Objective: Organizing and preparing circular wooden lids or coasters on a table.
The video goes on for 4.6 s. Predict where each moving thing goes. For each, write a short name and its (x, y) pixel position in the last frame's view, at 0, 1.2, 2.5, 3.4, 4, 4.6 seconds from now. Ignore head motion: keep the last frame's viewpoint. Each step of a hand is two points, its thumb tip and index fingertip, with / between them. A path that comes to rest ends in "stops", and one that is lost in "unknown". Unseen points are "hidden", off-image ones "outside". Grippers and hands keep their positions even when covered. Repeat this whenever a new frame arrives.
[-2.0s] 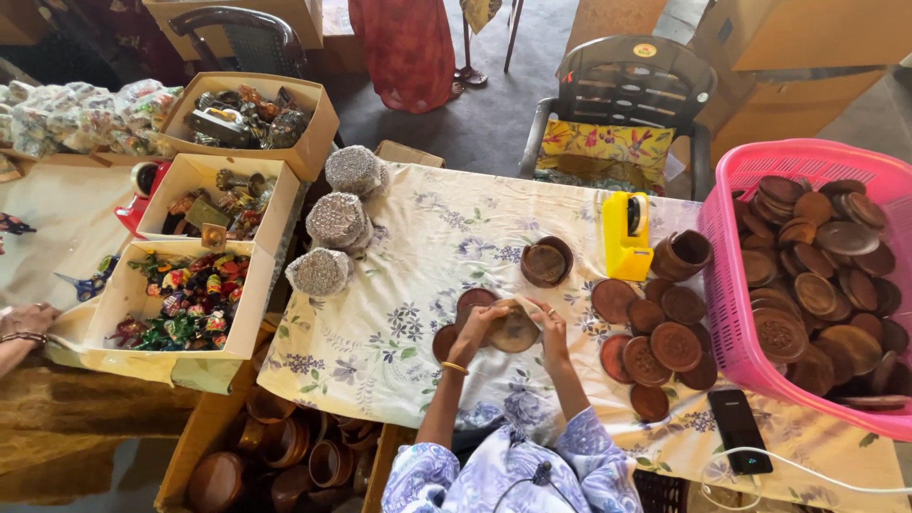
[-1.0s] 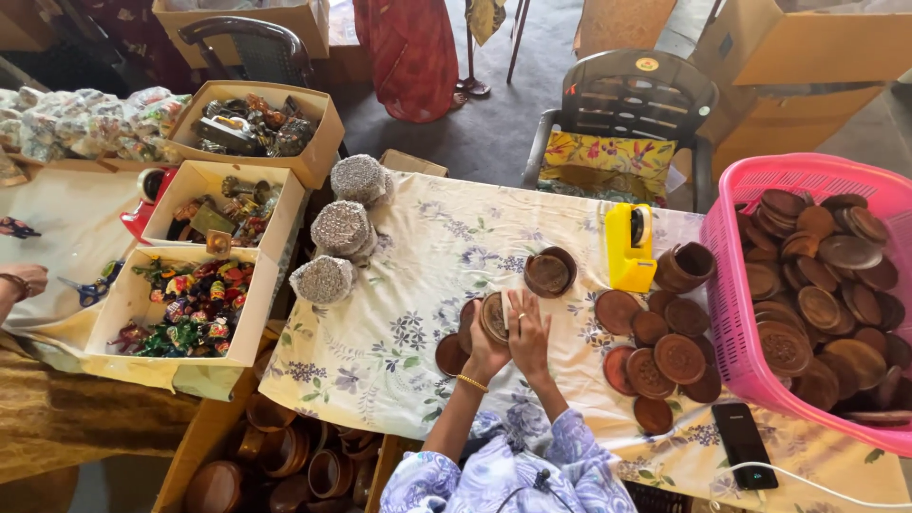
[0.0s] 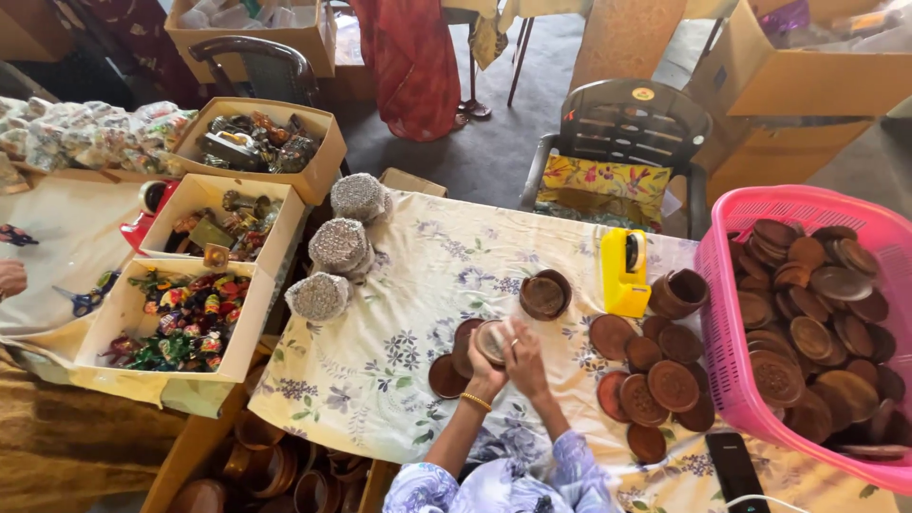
round carved wooden coaster: (493, 342) (506, 331) (506, 337) (512, 337) (519, 320) (519, 342)
small beige piece of sandpaper: (504, 336) (511, 325) (527, 324) (537, 321) (545, 321) (533, 322)
left hand: (474, 324)/(502, 316) (478, 312)/(503, 312) (505, 335)/(501, 331) (512, 336)/(503, 333) (515, 337)/(511, 329) (517, 353)/(509, 348)
right hand: (504, 340)/(501, 321) (495, 350)/(492, 324) (527, 328)/(533, 312) (525, 325)/(520, 318) (537, 321)/(545, 310) (527, 329)/(522, 315)

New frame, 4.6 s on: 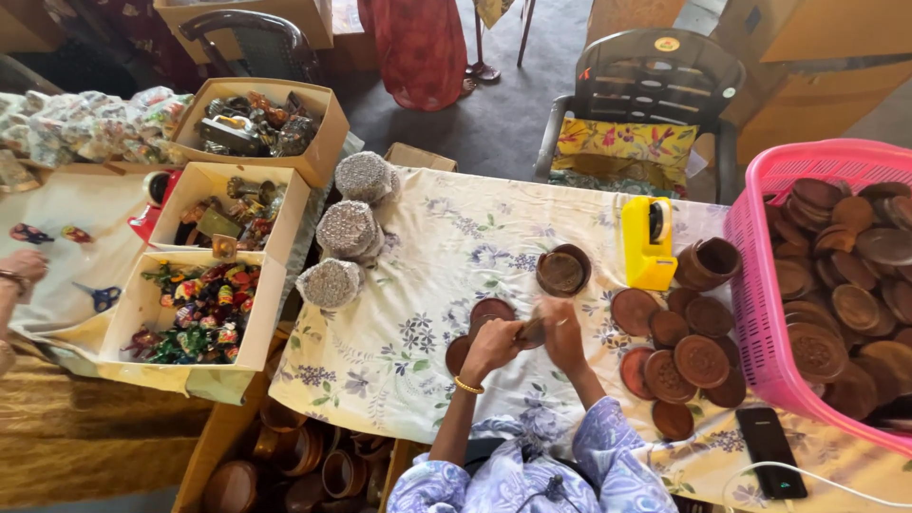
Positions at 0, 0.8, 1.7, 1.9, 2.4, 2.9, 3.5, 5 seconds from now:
round carved wooden coaster: (530, 332) (523, 335) (519, 330) (515, 329) (525, 299) (537, 317) (509, 321) (510, 305)
small beige piece of sandpaper: (544, 312) (526, 319) (532, 309) (527, 306) (533, 310) (533, 306) (518, 312) (519, 298)
left hand: (529, 342)/(520, 337) (530, 342)/(521, 330) (507, 306)/(509, 304) (498, 302)/(505, 312) (499, 292)/(510, 304) (510, 299)/(527, 304) (498, 300)/(519, 318) (493, 299)/(510, 302)
right hand: (538, 319)/(532, 305) (529, 321)/(518, 309) (534, 307)/(528, 286) (524, 310)/(514, 292) (524, 324)/(532, 296) (529, 314)/(527, 301) (525, 318)/(521, 297) (515, 310)/(518, 283)

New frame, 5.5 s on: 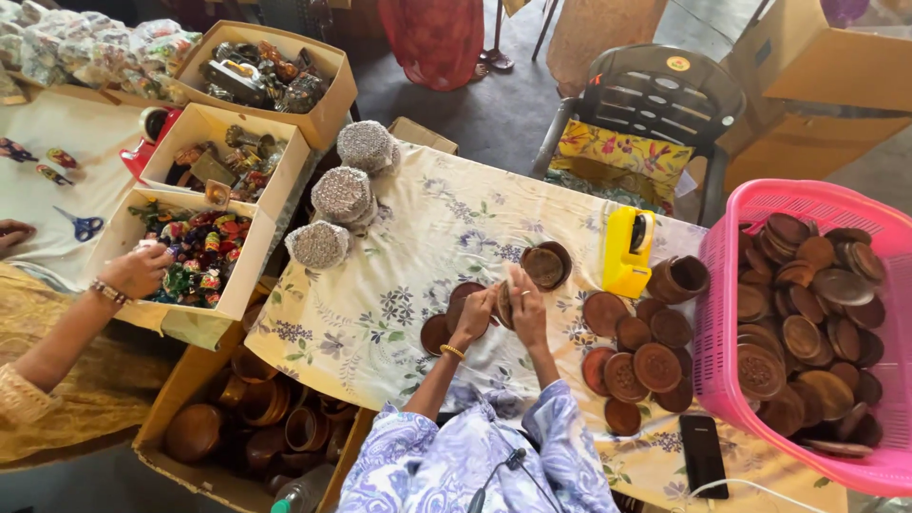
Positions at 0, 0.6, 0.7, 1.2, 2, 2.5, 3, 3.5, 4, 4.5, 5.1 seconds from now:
round carved wooden coaster: (506, 304) (502, 295) (503, 297) (506, 316) (506, 317) (509, 299) (509, 335) (495, 300) (498, 286) (497, 289) (478, 269)
small beige piece of sandpaper: (514, 285) (517, 292) (516, 294) (529, 286) (523, 301) (533, 296) (520, 319) (532, 300) (513, 286) (512, 281) (477, 282)
left hand: (494, 284)/(503, 301) (482, 280)/(489, 291) (484, 282)/(489, 295) (504, 292)/(506, 294) (501, 289)/(502, 318) (499, 286)/(505, 303) (507, 307)/(515, 321) (476, 286)/(491, 299) (480, 283)/(496, 294) (482, 286)/(501, 294) (452, 274)/(477, 278)
right hand: (509, 290)/(511, 267) (524, 295)/(520, 277) (523, 294)/(514, 282) (528, 291)/(531, 286) (538, 294)/(524, 305) (531, 295)/(520, 308) (517, 310)/(508, 318) (521, 302)/(534, 292) (498, 299)/(511, 274) (496, 294)/(495, 271) (472, 307)/(467, 282)

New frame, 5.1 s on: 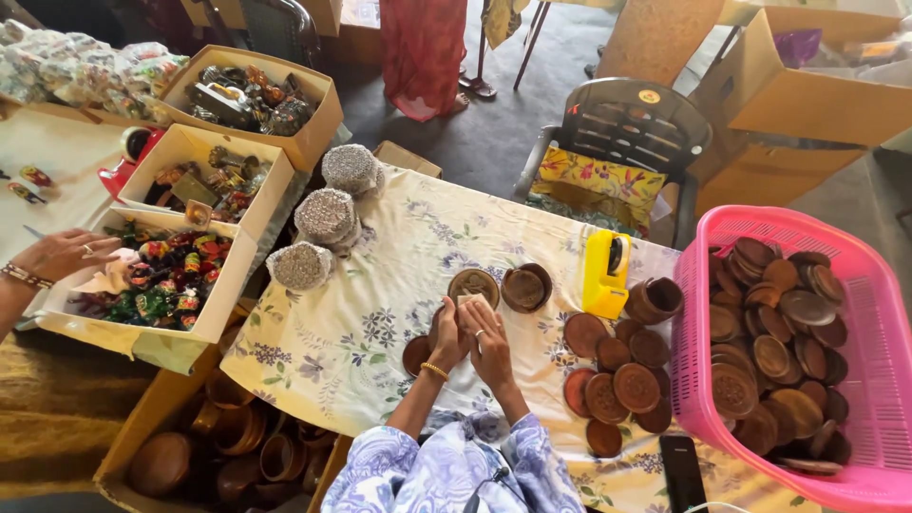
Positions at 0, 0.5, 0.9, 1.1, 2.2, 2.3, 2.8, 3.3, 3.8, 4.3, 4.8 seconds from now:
round carved wooden coaster: (473, 292) (479, 320) (471, 297) (487, 314) (473, 305) (470, 307) (515, 291) stops
round dark wooden coaster: (448, 332) (448, 332) (448, 332) (448, 332) (448, 332) (448, 332) (448, 332) (448, 332) (448, 332) (449, 318) (475, 297)
small beige piece of sandpaper: (473, 305) (492, 303) (481, 307) (476, 314) (475, 343) (481, 343) (521, 320) (527, 315) (529, 316) (528, 336) (481, 303)
left hand: (446, 297)/(472, 301) (467, 306)/(485, 319) (448, 295)/(464, 308) (457, 298)/(477, 311) (472, 297)/(467, 301) (467, 301)/(460, 311) (436, 326)/(431, 324) (434, 329)/(429, 327) (439, 333)/(433, 327) (463, 360)/(452, 314) (467, 312)/(494, 305)
right hand: (468, 329)/(463, 305) (480, 319)/(485, 292) (473, 330)/(469, 303) (471, 330)/(470, 303) (487, 323)/(475, 327) (486, 325)/(477, 328) (525, 305)/(522, 310) (531, 302)/(525, 310) (529, 302)/(536, 312) (543, 323)/(531, 327) (473, 318)/(474, 292)

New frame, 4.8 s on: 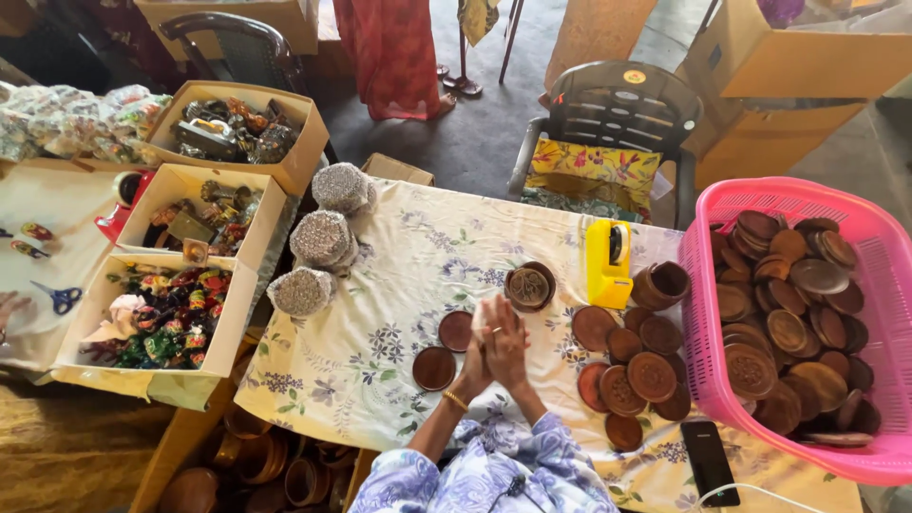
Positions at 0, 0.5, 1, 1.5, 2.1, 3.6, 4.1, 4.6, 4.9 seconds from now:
round dark wooden coaster: (484, 329) (487, 316) (454, 277) (481, 302) (482, 337) (488, 372) stops
small beige piece of sandpaper: (492, 312) (506, 299) (507, 326) (507, 324) (496, 320) (507, 337) (501, 340) (523, 341) (503, 331)
left hand: (479, 322)/(505, 311) (484, 309)/(508, 297) (445, 286)/(486, 282) (484, 313)/(489, 306) (491, 329)/(487, 315) (499, 344)/(495, 330) (504, 349)/(498, 331) (498, 345)/(498, 337) (476, 326)/(507, 318)
right hand: (485, 327)/(483, 302) (491, 318)/(499, 288) (532, 317)/(509, 299) (570, 324)/(525, 306) (522, 347)/(518, 338) (516, 354)/(516, 329) (508, 368)/(509, 327) (524, 344)/(525, 336) (496, 347)/(510, 321)

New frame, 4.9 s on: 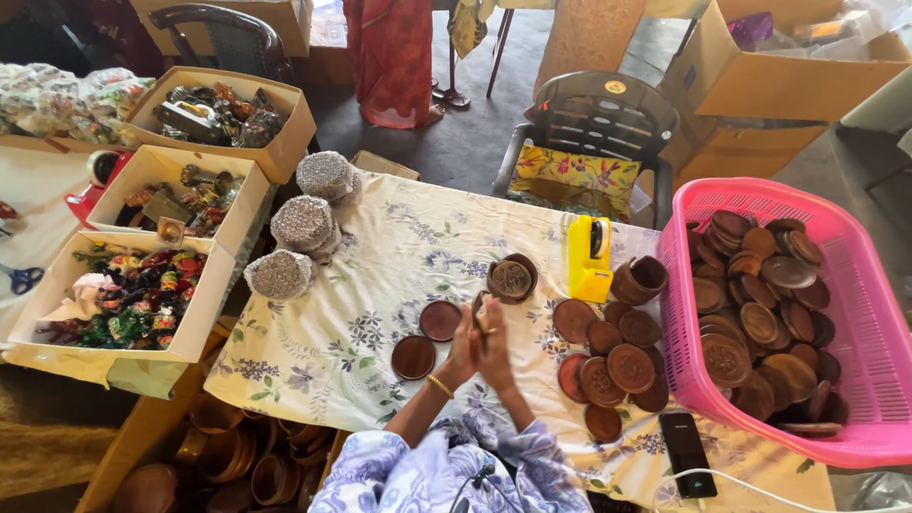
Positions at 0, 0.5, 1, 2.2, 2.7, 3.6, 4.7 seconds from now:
round dark wooden coaster: (480, 313) (486, 306) (499, 309) (475, 330) (497, 325) (496, 334) (490, 338)
small beige piece of sandpaper: (490, 311) (492, 313) (501, 306) (492, 311) (525, 332) (518, 315) (497, 311)
left hand: (464, 305)/(494, 300) (458, 297)/(490, 295) (463, 298)/(493, 293) (484, 339)/(483, 333) (495, 329)/(494, 316) (494, 340)/(496, 325) (484, 316)/(492, 326)
right hand: (482, 326)/(497, 301) (467, 343)/(482, 297) (462, 340)/(478, 296) (479, 328)/(471, 314) (519, 327)/(515, 321) (517, 320)/(505, 308) (503, 315)/(488, 304)

